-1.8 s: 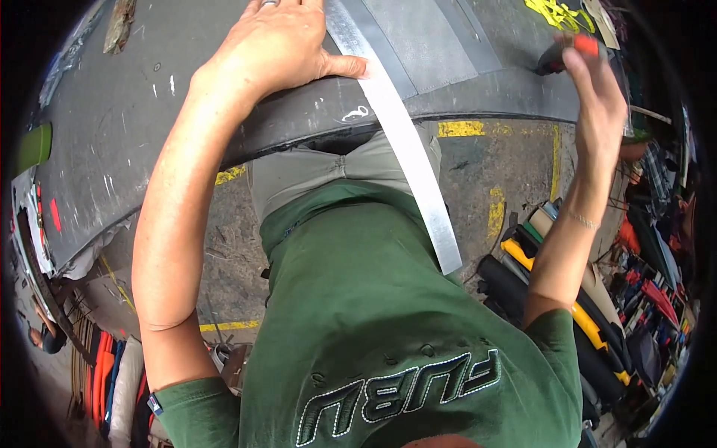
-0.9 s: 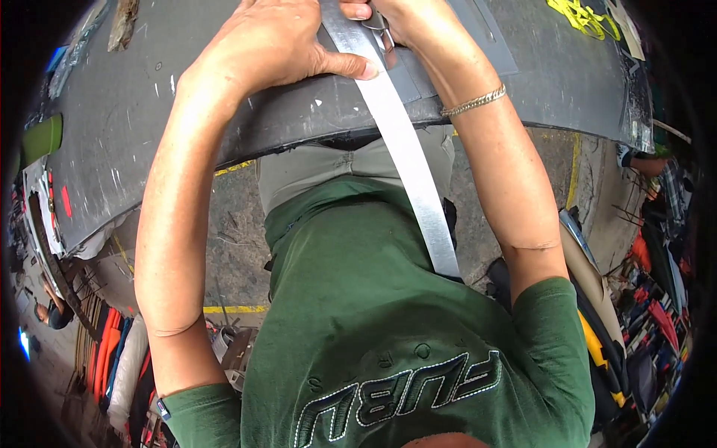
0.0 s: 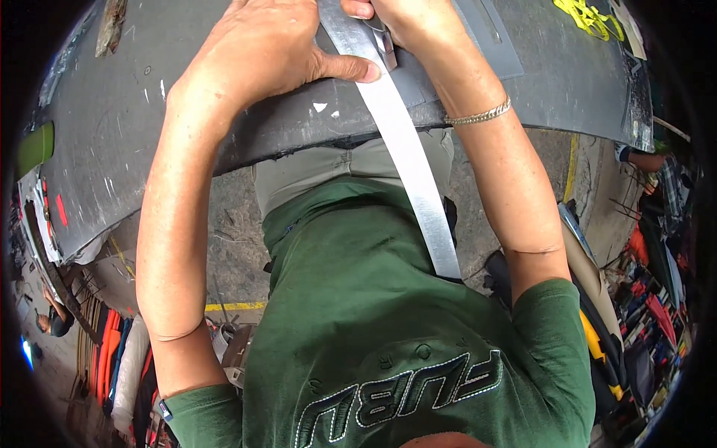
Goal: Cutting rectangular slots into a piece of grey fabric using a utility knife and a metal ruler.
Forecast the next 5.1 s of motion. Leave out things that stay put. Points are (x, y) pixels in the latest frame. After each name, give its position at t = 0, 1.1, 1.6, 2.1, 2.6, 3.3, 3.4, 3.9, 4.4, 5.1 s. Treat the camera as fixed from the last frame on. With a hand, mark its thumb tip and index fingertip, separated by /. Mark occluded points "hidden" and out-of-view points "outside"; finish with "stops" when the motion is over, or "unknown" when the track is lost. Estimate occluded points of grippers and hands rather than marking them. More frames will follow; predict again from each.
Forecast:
long metal ruler: (378, 85) (378, 85) (378, 85) (378, 85) (369, 34) (536, 93) (536, 95) (536, 73) (560, 73) (402, 48)
black and red utility knife: (383, 34) outside (652, 60) (534, 206) (449, 208) (525, 208) (527, 208) (526, 213) (535, 217) (463, 210)
grey fabric piece with flag patch: (414, 54) (414, 54) (414, 54) (414, 54) (390, 13) (368, 11) (370, 14) (371, 13) (417, 10) (422, 10)
left hand: (368, 75)/outside (358, 60)/outside (374, 66)/outside (360, 65)/outside (345, 65)/outside (311, 78)/(294, 14) (300, 84)/(294, 26) (275, 104)/(275, 17) (340, 67)/outside (296, 40)/outside

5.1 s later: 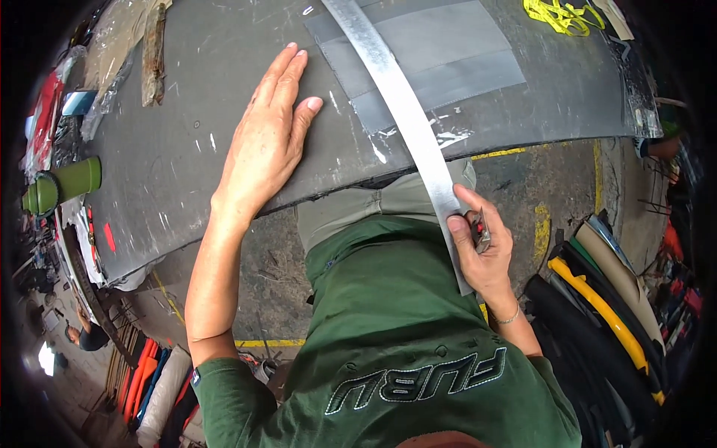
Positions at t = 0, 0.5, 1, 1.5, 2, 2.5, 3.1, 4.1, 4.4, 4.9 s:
long metal ruler: (401, 101) (372, 101) (367, 94) (361, 105) (365, 105) (365, 104) (367, 110) stops
black and red utility knife: (479, 232) (444, 227) (445, 220) (438, 202) (421, 219) (444, 195) (434, 201) (444, 201) (446, 199) (450, 193)
left hand: (320, 100)/(307, 56) (358, 94)/(325, 27) (351, 84)/(330, 27) (353, 98)/(326, 34) (355, 93)/(328, 31) (362, 100)/(325, 32) (356, 99)/(333, 26) (360, 103)/(334, 25) (364, 116)/(339, 24) (364, 115)/(334, 23)
right hand: (453, 219)/(461, 185) (432, 223)/(437, 183) (427, 218)/(431, 184) (417, 202)/(418, 190) (416, 213)/(422, 189) (416, 196)/(410, 188) (408, 198)/(411, 189) (414, 192)/(414, 189) (417, 189)/(418, 190) (417, 180)/(418, 183)

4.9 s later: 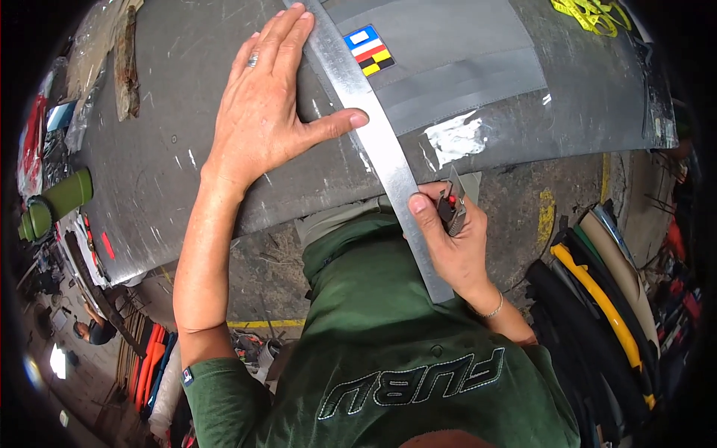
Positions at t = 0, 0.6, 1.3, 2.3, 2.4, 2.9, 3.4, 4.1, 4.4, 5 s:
long metal ruler: (367, 114) (372, 105) (365, 105) (365, 102) (366, 103) (367, 102) (366, 101) (370, 109) (371, 116) (380, 121)
black and red utility knife: (451, 211) (463, 203) (460, 203) (459, 203) (459, 204) (460, 204) (460, 202) (459, 196) stops
left hand: (358, 120)/(318, 14) (331, 83)/(318, 15) (290, 72)/(302, 12) (288, 70)/(294, 13) (290, 71)/(295, 14) (304, 67)/(315, 19) (346, 91)/(323, 22) (355, 92)/(311, 22) (360, 106)/(312, 22) (362, 108)/(323, 23)

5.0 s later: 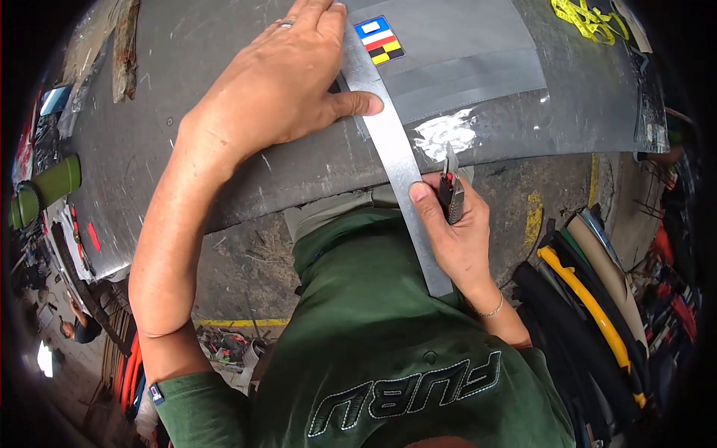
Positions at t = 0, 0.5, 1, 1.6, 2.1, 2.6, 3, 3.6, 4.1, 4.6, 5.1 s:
long metal ruler: (379, 110) (378, 113) (366, 116) (368, 117) (370, 119) (374, 116) (373, 101) (368, 98) (369, 99) (380, 110) (381, 112)
black and red utility knife: (450, 188) (465, 187) (447, 197) (455, 186) (459, 188) (461, 188) (460, 192) (459, 194) (458, 194) (458, 184) (469, 157)
left hand: (361, 96)/(326, 11) (365, 100)/(327, 5) (363, 107)/(308, 7) (365, 111)/(313, 11) (364, 110)/(316, 10) (366, 108)/(320, 9) (371, 116)/(335, 33) (374, 119)/(334, 33) (371, 118)/(335, 31) (385, 108)/(350, 27) (372, 92)/(338, 14)
right hand: (416, 188)/(420, 190) (419, 190)/(418, 182) (410, 197)/(410, 186) (413, 189)/(413, 190) (416, 192)/(416, 193) (418, 189)/(418, 190) (421, 188)/(423, 190) (422, 189)/(422, 192) (422, 192)/(423, 193) (421, 183)/(424, 183) (465, 203)/(483, 135)

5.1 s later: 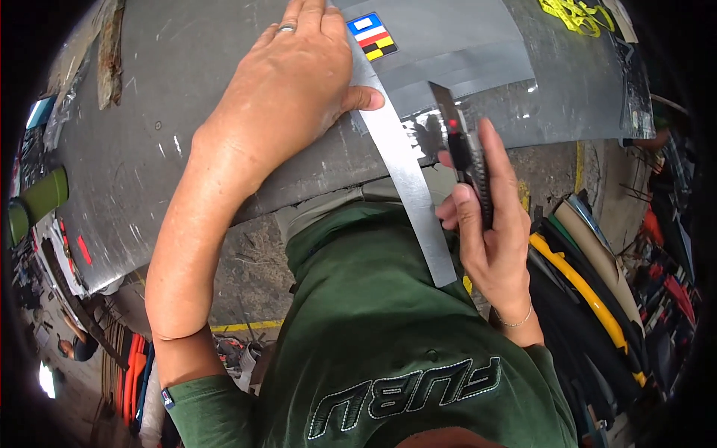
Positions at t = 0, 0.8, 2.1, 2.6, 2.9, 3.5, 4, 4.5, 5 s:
black and red utility knife: (465, 151) (424, 141) (432, 145) (590, 101) (501, 71) (388, 63) (386, 70) (389, 71) (389, 76)
left hand: (368, 88)/(336, 9) (382, 91)/(341, 10) (364, 91)/(326, 19) (368, 95)/(326, 8) (368, 93)/(321, 2) (366, 97)/(336, 20) (363, 89)/(323, 6) (371, 100)/(333, 5) (370, 97)/(329, 12)
right hand: (462, 196)/(479, 130) (450, 194)/(435, 116) (469, 192)/(433, 119) (660, 235)/(549, 55) (504, 23)/outside outside outside outside outside

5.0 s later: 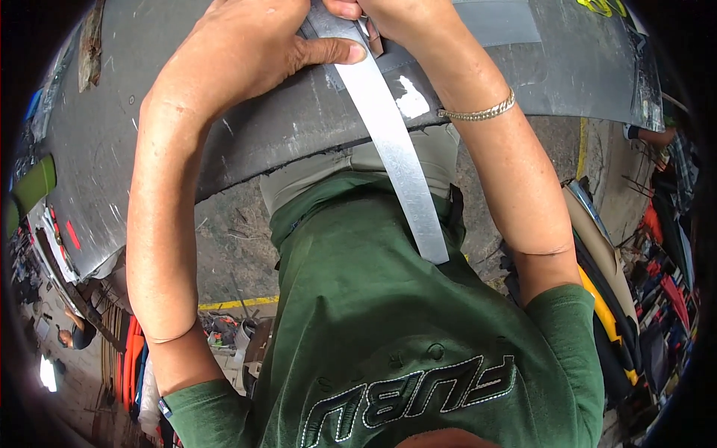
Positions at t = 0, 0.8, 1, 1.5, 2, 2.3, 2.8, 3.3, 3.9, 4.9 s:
long metal ruler: (358, 69) (358, 69) (358, 69) (358, 69) outside outside outside (343, 41) (324, 49) (321, 68)
black and red utility knife: (371, 30) (370, 31) (366, 29) outside (490, 174) (537, 174) (502, 167) (436, 172) (661, 184) (382, 176)
grey fabric piece with flag patch: (468, 13) (468, 13) (468, 13) (468, 13) outside outside (338, 1) (386, 17) (393, 14) (393, 14)
left hand: (351, 55)/outside (368, 59)/outside (377, 61)/outside (346, 40)/outside outside (345, 31)/outside (284, 63)/(276, 20) (314, 74)/(280, 15) (321, 45)/outside (315, 70)/outside

